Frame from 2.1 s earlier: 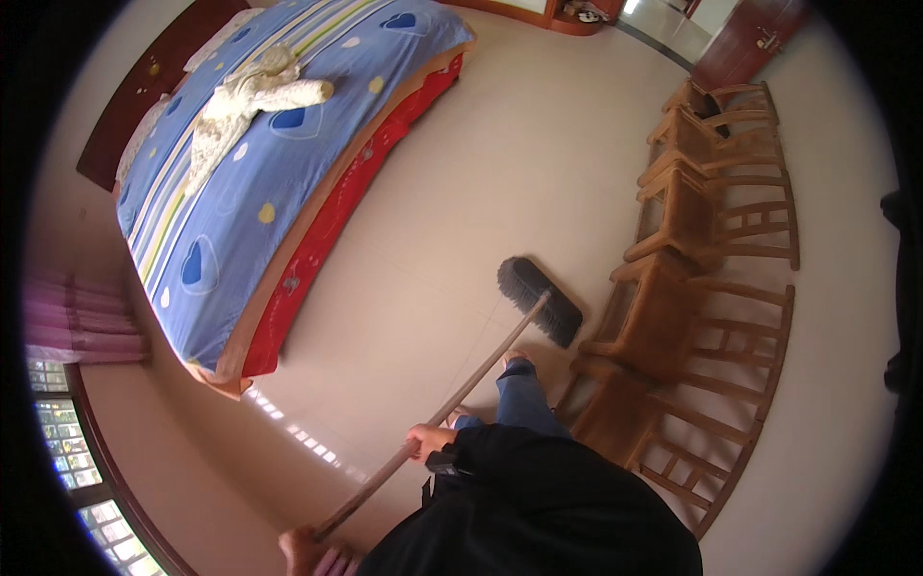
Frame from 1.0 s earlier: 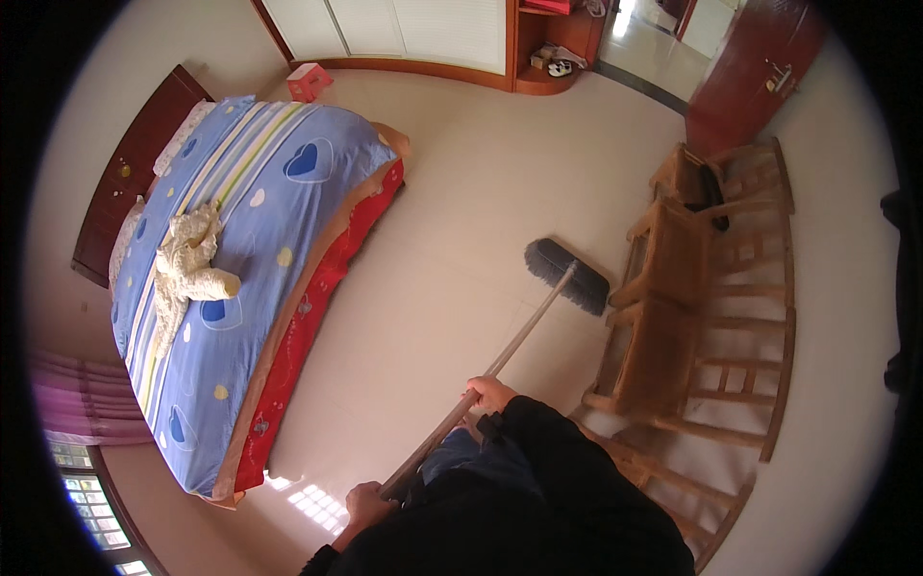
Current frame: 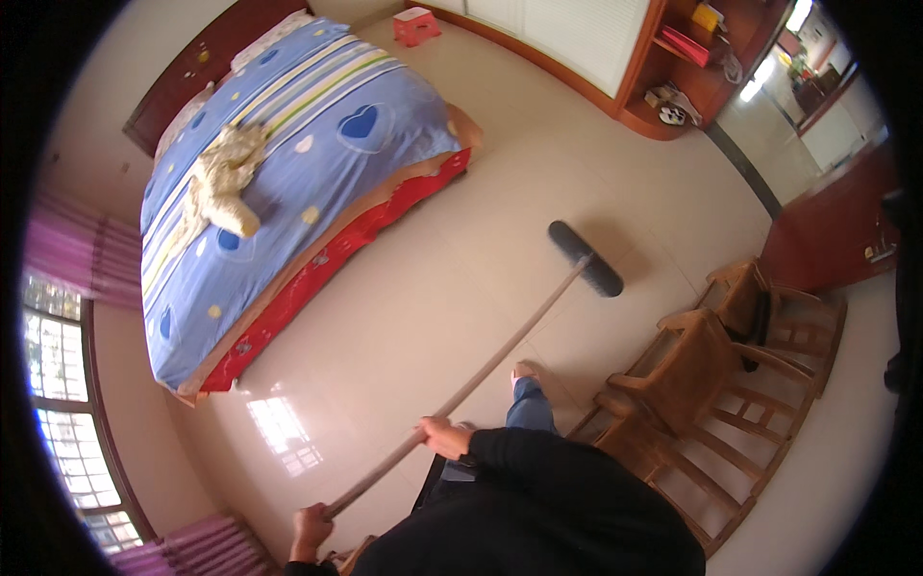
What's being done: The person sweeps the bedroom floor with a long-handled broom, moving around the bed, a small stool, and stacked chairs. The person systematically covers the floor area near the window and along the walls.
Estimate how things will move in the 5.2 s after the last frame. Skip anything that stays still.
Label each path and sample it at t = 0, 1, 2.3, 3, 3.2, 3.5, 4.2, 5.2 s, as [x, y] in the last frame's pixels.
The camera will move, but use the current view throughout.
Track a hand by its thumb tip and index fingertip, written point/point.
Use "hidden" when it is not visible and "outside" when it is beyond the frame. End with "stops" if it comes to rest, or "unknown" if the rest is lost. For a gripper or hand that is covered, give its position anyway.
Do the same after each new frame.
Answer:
long-handled broom with dark bristles: [477, 379] [533, 269] [387, 323] [321, 383] [266, 423] [263, 390] [430, 174] [429, 128]
left hand: [328, 517]/[325, 510] [429, 355]/[429, 353] [252, 429]/[254, 425] [236, 510]/[232, 505] [212, 561]/[207, 560] [200, 527]/[193, 526] [308, 218]/[313, 214] [295, 152]/[296, 148]
right hand: [416, 423]/[421, 421] [534, 270]/[531, 274] [409, 338]/[407, 328] [347, 377]/[347, 378] [291, 420]/[292, 426] [284, 399]/[285, 404] [472, 189]/[468, 192] [431, 165]/[430, 166]

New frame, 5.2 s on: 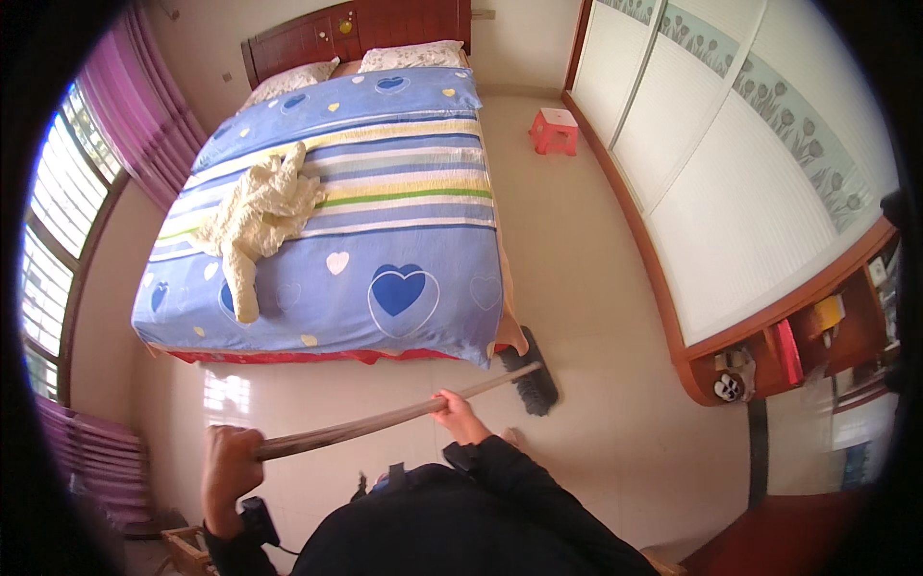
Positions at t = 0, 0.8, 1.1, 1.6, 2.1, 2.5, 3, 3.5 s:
long-handled broom with dark bristles: [440, 405] [601, 319] [593, 226] [564, 147] [517, 87] [522, 72] [499, 64] [502, 53]
left hand: [252, 455]/[254, 450] [514, 242]/[521, 240] [519, 149]/[527, 148] [488, 96]/[494, 93] [453, 79]/[455, 74] [471, 79]/[465, 76] [462, 74]/[457, 73] [469, 63]/[465, 63]
right hand: [440, 391]/[438, 392] [607, 351]/[606, 354] [603, 277]/[603, 280] [568, 179]/[565, 182] [537, 105]/[536, 106] [520, 85]/[519, 85] [502, 75]/[501, 76] [506, 63]/[504, 63]

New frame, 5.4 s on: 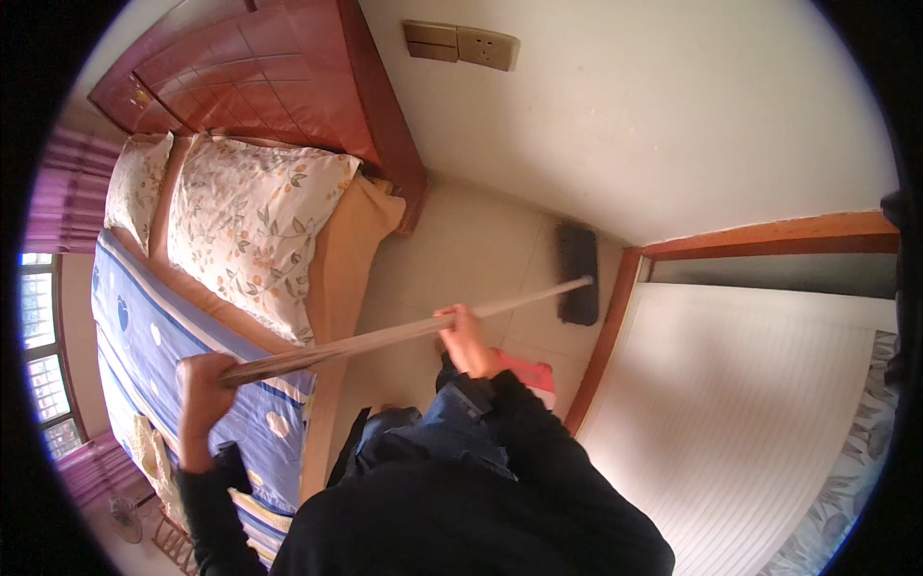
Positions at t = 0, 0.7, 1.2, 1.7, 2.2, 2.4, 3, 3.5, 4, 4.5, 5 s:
long-handled broom with dark bristles: [447, 323] [359, 368] [379, 459] [379, 526] [363, 483] [372, 520] outside [409, 488] [448, 500] [376, 572] outside
left hand: [237, 376]/[237, 369] [263, 532]/[250, 522] outside outside outside/[382, 574] outside outside outside outside outside outside
right hand: [448, 324]/[445, 316] [367, 349]/[372, 351] [385, 436]/[388, 437] [382, 515]/[384, 511] [368, 457]/[372, 455] [378, 515]/[385, 507] outside [412, 449]/[415, 446] [450, 459]/[451, 459] [373, 560]/[375, 555] outside

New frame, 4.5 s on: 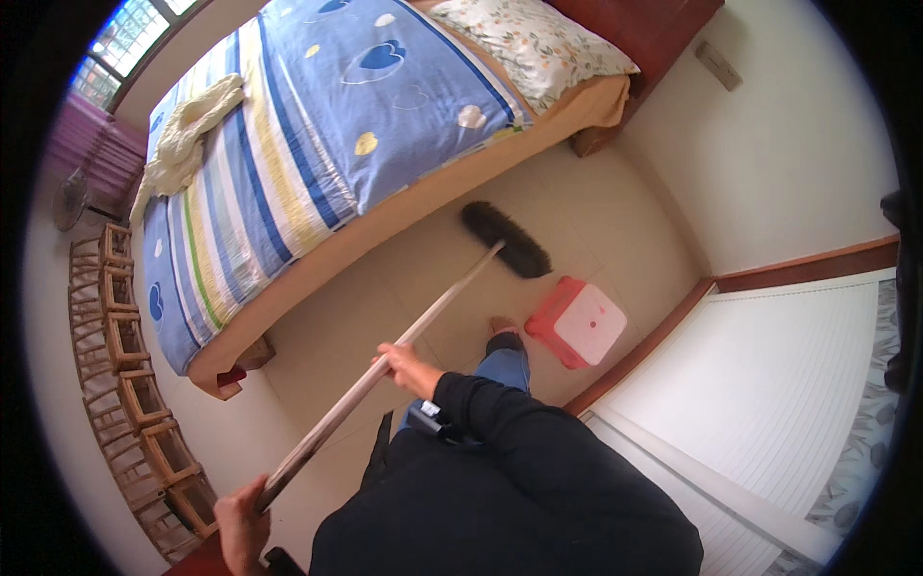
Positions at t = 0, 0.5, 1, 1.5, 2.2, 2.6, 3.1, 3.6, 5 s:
long-handled broom with dark bristles: [407, 340] [360, 375] [401, 318] [349, 357] [414, 317] [484, 235] [479, 234] [355, 390] [296, 434]
left hand: [262, 507]/[262, 482] [220, 552]/[206, 523] [181, 494]/[160, 491] [191, 507]/[174, 501] outside [452, 408]/[439, 412] [417, 374]/[409, 367] [192, 530]/[188, 528] [132, 433]/[132, 423]
right hand: [379, 349]/[382, 349] [347, 374]/[351, 382] [467, 339]/[469, 344] [473, 340]/[474, 343] [377, 340]/[376, 351] [470, 234]/[476, 236] [464, 249]/[467, 257] [341, 389]/[345, 391] [281, 419]/[285, 422]

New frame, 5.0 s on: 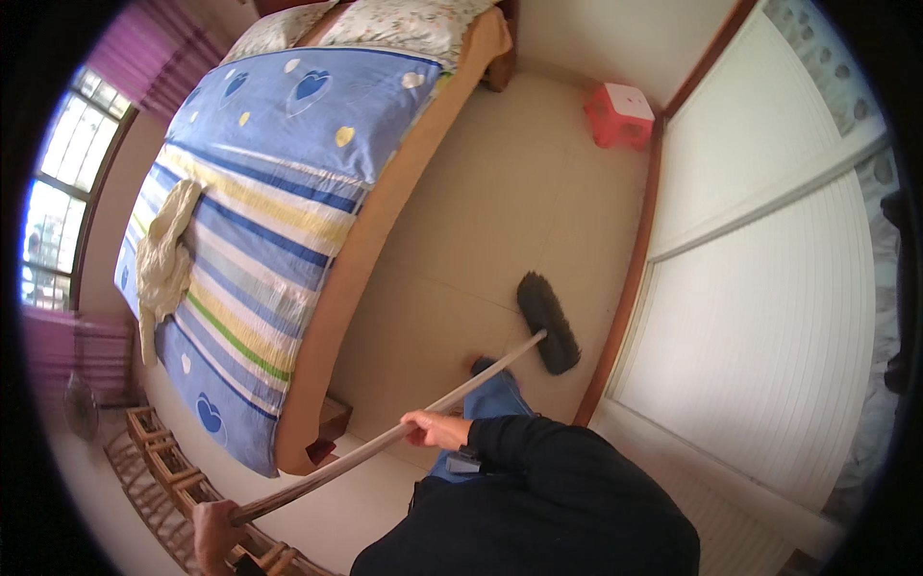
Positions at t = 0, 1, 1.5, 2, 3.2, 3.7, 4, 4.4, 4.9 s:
long-handled broom with dark bristles: [428, 413] [392, 439] [350, 446] [370, 319] [517, 285] [432, 320] [420, 345] [434, 345] [525, 318]
left hand: [241, 529]/[236, 517] outside outside [364, 456]/[352, 460] [711, 243]/[717, 240] [530, 392]/[549, 386] [538, 384]/[554, 373] [579, 335]/[587, 321] [674, 194]/[674, 181]
right hand: [401, 421]/[407, 423] [384, 440]/[392, 442] [362, 447]/[368, 447] [396, 296]/[399, 299] [513, 304]/[514, 305] [420, 308]/[423, 305] [410, 335]/[412, 333] [421, 332]/[434, 335] [529, 316]/[527, 314]

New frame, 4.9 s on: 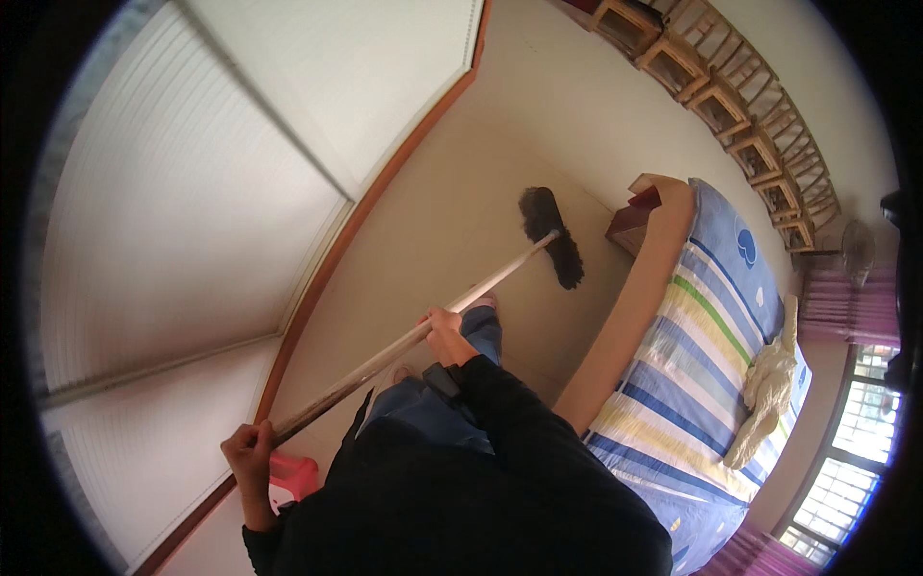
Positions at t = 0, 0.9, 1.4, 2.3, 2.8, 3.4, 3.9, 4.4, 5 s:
long-handled broom with dark bristles: [444, 314] [452, 356] [319, 487] [350, 379] [257, 486] [264, 419] [334, 306] [262, 406] [374, 217]
left hand: [265, 425]/[263, 438] [337, 492]/[340, 500] outside [270, 491]/[276, 498] outside [197, 522]/[200, 535] [246, 422]/[248, 430] [184, 528]/[189, 536] [287, 341]/[287, 343]
right hand: [432, 310]/[433, 313] [457, 343]/[455, 346] [310, 492]/[312, 489] [371, 354]/[374, 353] [250, 499]/[255, 503] [273, 413]/[274, 417] [357, 299]/[356, 303] [254, 438]/[256, 433] [365, 232]/[363, 241]

